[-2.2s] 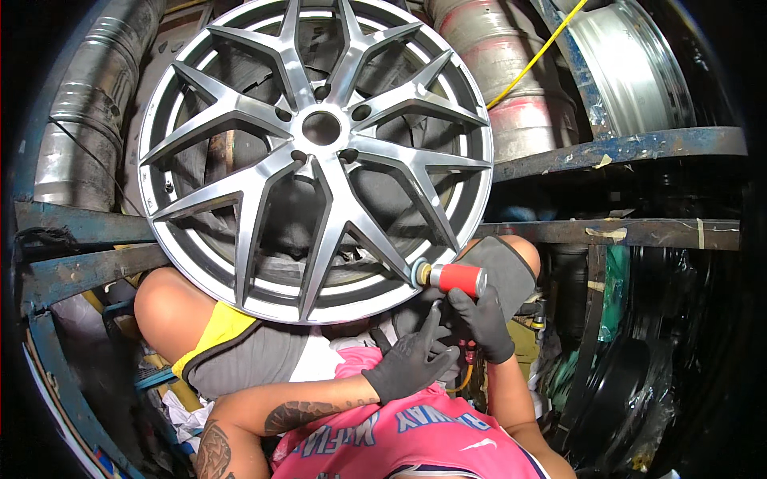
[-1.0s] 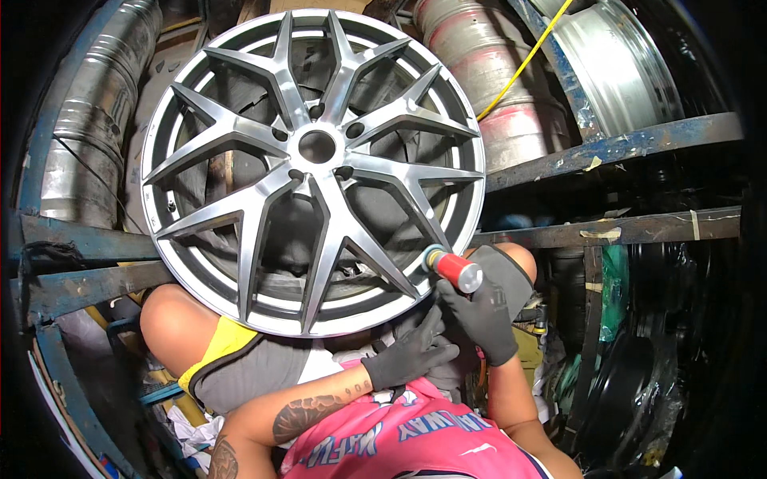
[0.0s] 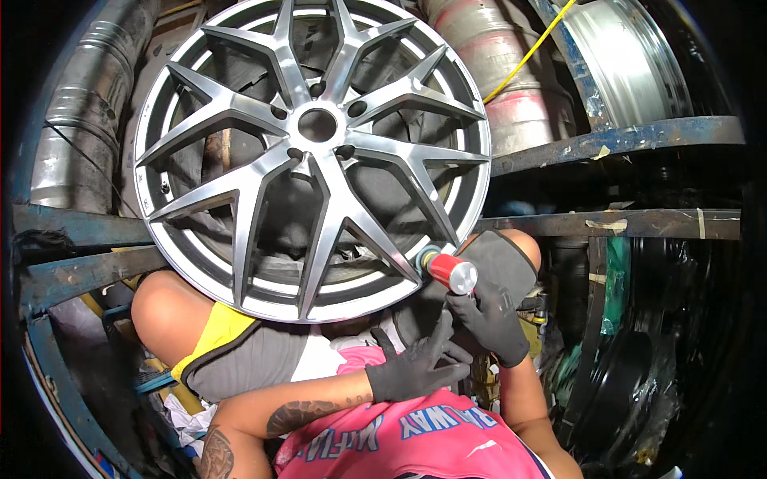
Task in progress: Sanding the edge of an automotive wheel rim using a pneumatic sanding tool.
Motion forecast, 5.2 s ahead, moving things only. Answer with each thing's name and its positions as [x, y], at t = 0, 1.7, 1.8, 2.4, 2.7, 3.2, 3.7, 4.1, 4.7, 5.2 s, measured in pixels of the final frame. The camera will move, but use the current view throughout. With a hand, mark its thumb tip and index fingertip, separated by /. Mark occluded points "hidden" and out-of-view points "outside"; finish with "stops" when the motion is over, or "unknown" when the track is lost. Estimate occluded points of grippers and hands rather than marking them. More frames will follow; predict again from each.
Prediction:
red pneumatic sander: [449, 271] [459, 265] [459, 267] [434, 273] [437, 265] [443, 275] [436, 280] [458, 277] [449, 266] [435, 283]
left hand: [461, 380]/[442, 310] [430, 358]/[433, 299] [429, 358]/[434, 300] [434, 361]/[429, 307] [436, 352]/[430, 297] [438, 365]/[442, 315] [432, 364]/[439, 318] [446, 364]/[450, 316] [438, 357]/[435, 296] [437, 386]/[434, 336]
right hand: [450, 300]/[453, 283] [449, 294]/[459, 274] [454, 295]/[463, 276] [435, 300]/[438, 282] [435, 298]/[440, 273] [443, 314]/[440, 287] [437, 308]/[445, 283] [454, 306]/[460, 282] [447, 297]/[453, 273] [439, 310]/[446, 295]

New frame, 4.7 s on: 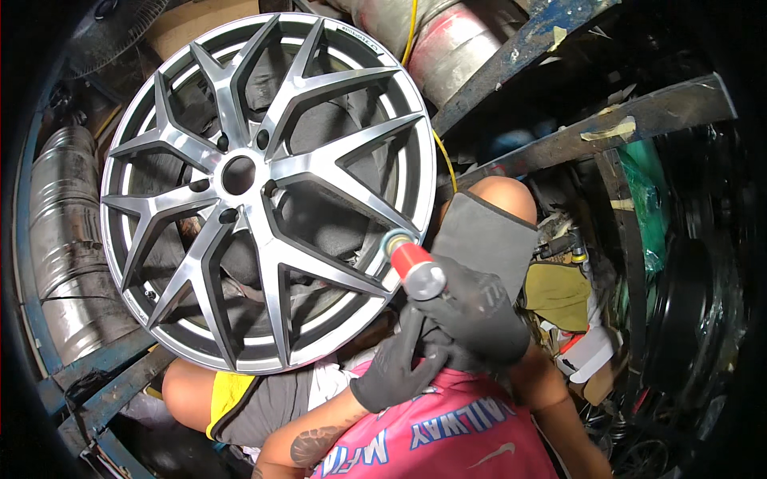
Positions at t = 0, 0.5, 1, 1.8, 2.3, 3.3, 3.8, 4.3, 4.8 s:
red pneumatic sander: [413, 266] [408, 288] [420, 296] [419, 308] [410, 302] [392, 307] [398, 309] [383, 308] [396, 305]
left hand: [444, 361]/[421, 296] [453, 390]/[440, 335] [462, 385]/[465, 333] [470, 384]/[461, 352] [469, 369]/[427, 317] [473, 376]/[460, 343] [474, 374]/[473, 346] [460, 374]/[464, 338] [462, 374]/[462, 338]
right hand: [421, 304]/[422, 271] [419, 319]/[428, 296] [426, 331]/[429, 306] [424, 343]/[426, 319] [417, 334]/[417, 312] [401, 341]/[405, 313] [408, 345]/[413, 317] [399, 342]/[395, 308] [412, 348]/[412, 314]

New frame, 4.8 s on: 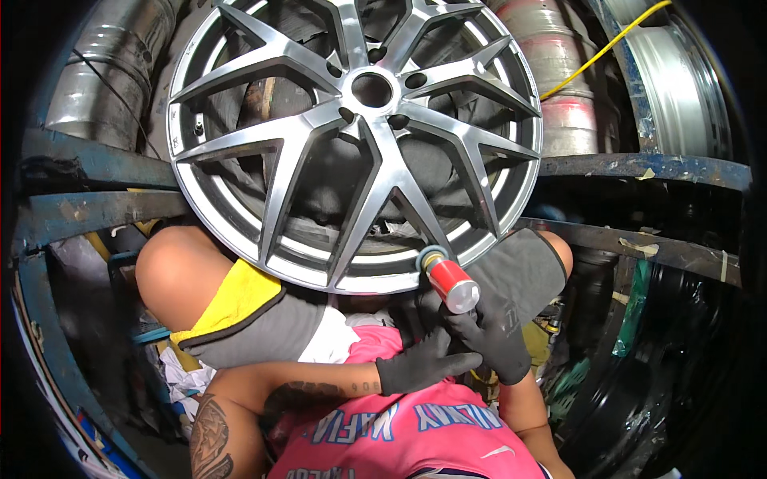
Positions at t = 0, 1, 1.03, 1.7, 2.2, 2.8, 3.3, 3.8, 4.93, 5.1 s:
red pneumatic sander: [449, 280] [444, 291] [441, 294] [405, 302] [427, 300] [420, 303] [452, 285] [431, 290] [443, 287] [436, 291]
left hand: [469, 365]/[478, 334] [440, 371]/[452, 347] [439, 372]/[451, 347] [419, 374]/[435, 356] [443, 374]/[456, 350] [428, 380]/[435, 366] [457, 382]/[473, 353] [449, 384]/[464, 364] [466, 371]/[478, 342] [462, 371]/[473, 345]
right hand: [447, 323]/[457, 294] [442, 324]/[451, 288] [443, 325]/[451, 289] [422, 337]/[430, 295] [431, 338]/[441, 303] [422, 339]/[428, 302] [445, 326]/[451, 303] [433, 329]/[440, 289] [434, 328]/[441, 292] [432, 337]/[441, 298]

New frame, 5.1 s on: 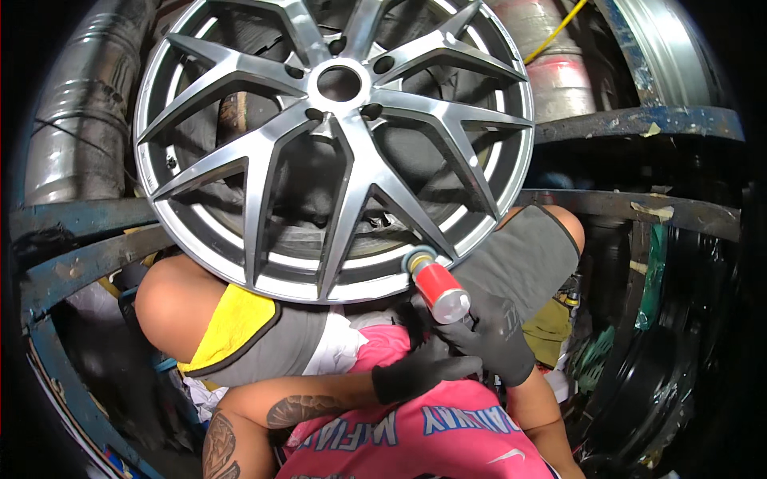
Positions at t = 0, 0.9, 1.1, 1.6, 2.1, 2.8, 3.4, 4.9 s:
red pneumatic sander: [439, 287] [429, 298] [453, 286] [456, 292] [433, 291] [421, 270] [427, 290] [446, 287]
left hand: [475, 367]/[485, 339] [442, 387]/[451, 365] [440, 371]/[447, 355] [458, 377]/[480, 361] [473, 370]/[479, 348] [479, 350]/[501, 345] [483, 359]/[486, 342] [453, 369]/[463, 350]
right hand: [439, 335]/[445, 294] [434, 344]/[435, 309] [447, 339]/[453, 298] [455, 346]/[453, 325] [436, 338]/[438, 300] [431, 304]/[424, 273] [433, 328]/[437, 286] [447, 330]/[434, 309]

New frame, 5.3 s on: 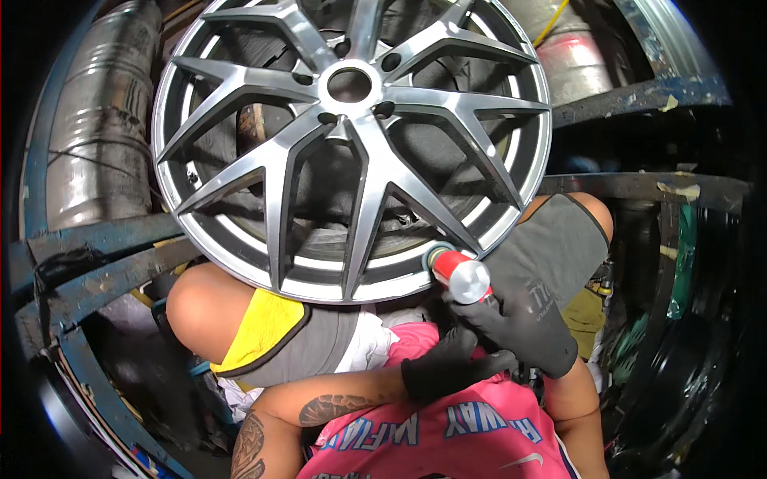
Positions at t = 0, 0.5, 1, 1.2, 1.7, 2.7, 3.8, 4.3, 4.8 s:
red pneumatic sander: [459, 273] [432, 268] [439, 293] [442, 288] [422, 280] [440, 293] [412, 277] [428, 293] [406, 307]
left hand: [495, 363]/[516, 348] [486, 361]/[513, 345] [494, 371]/[512, 360] [490, 375]/[507, 361] [468, 360]/[488, 348] [478, 370]/[495, 358] [483, 357]/[499, 320] [474, 347]/[490, 330] [491, 348]/[506, 313]
right hand: [461, 316]/[465, 282] [441, 303]/[443, 269] [444, 331]/[447, 286] [449, 331]/[456, 282] [437, 318]/[432, 281] [455, 329]/[452, 293] [430, 306]/[422, 273] [439, 332]/[436, 282] [432, 340]/[411, 294]

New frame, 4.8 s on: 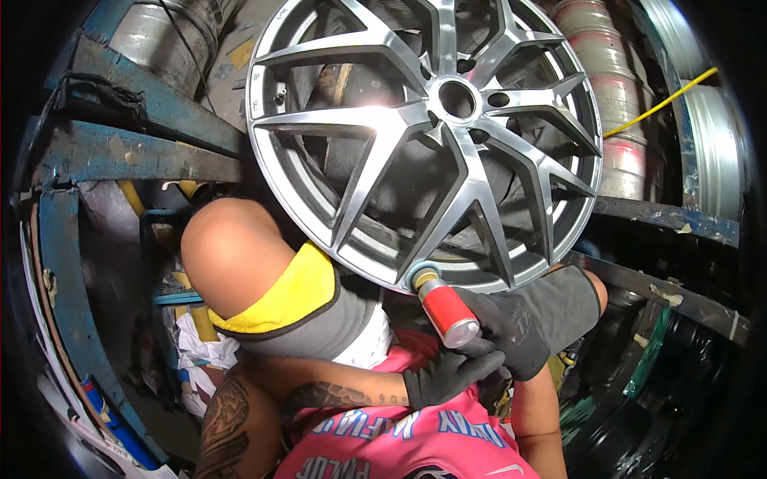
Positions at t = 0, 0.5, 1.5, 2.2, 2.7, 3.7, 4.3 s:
red pneumatic sander: [446, 311] [441, 313] [448, 275] [443, 316] [455, 316] [474, 307] [467, 316]
left hand: [492, 370]/[514, 344] [483, 376]/[503, 359] [500, 355]/[515, 348] [483, 379]/[489, 364] [488, 379]/[499, 370] [470, 389]/[474, 378] [459, 394]/[468, 385]
right hand: [460, 347]/[453, 301] [454, 341]/[447, 299] [465, 302]/[464, 283] [447, 348]/[449, 293] [455, 351]/[466, 302] [466, 346]/[485, 305] [464, 345]/[481, 303]

